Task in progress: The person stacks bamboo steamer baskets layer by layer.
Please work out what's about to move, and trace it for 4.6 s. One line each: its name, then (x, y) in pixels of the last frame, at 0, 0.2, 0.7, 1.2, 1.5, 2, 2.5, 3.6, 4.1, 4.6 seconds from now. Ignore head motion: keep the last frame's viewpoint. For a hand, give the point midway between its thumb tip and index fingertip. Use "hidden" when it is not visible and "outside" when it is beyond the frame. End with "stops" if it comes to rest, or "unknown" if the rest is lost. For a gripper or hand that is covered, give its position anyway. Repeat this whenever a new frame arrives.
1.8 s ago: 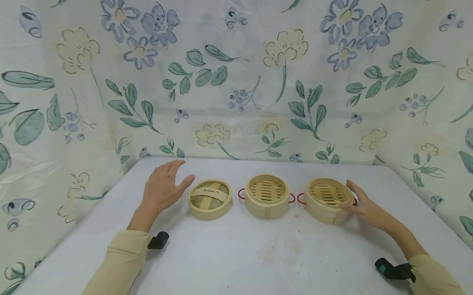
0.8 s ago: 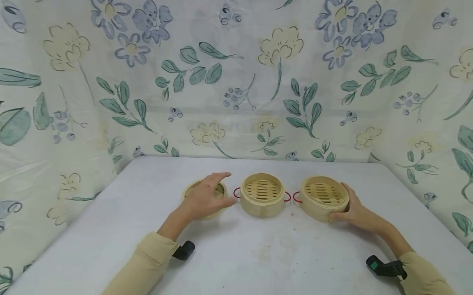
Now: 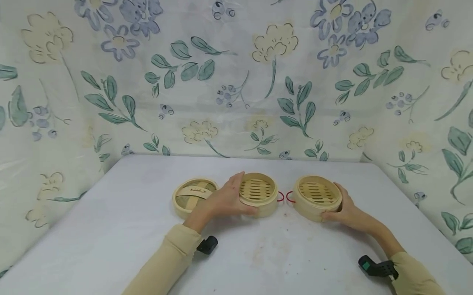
bamboo steamer basket with red handles: (257, 194) (257, 194) (258, 190) (274, 173) (300, 173) (324, 182) stops
left hand: (239, 190) (239, 190) (239, 186) (255, 170) (280, 169) (304, 176) (304, 178) (294, 177) (250, 173) (204, 173)

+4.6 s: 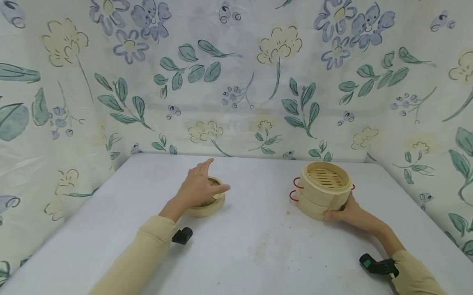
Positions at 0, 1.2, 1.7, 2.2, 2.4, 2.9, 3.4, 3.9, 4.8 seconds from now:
woven bamboo steamer lid: (204, 197) (204, 196) (204, 196) (203, 195) (207, 190) (224, 178) (257, 162) (302, 162) (334, 170)
left hand: (210, 172) (191, 193) (190, 193) (189, 192) (192, 188) (209, 177) (242, 163) (285, 161) (317, 170)

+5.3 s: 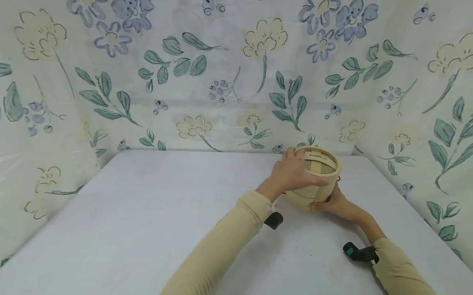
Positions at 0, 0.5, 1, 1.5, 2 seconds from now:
left hand: (302, 165) (303, 165) (303, 165) (292, 157) (271, 156)

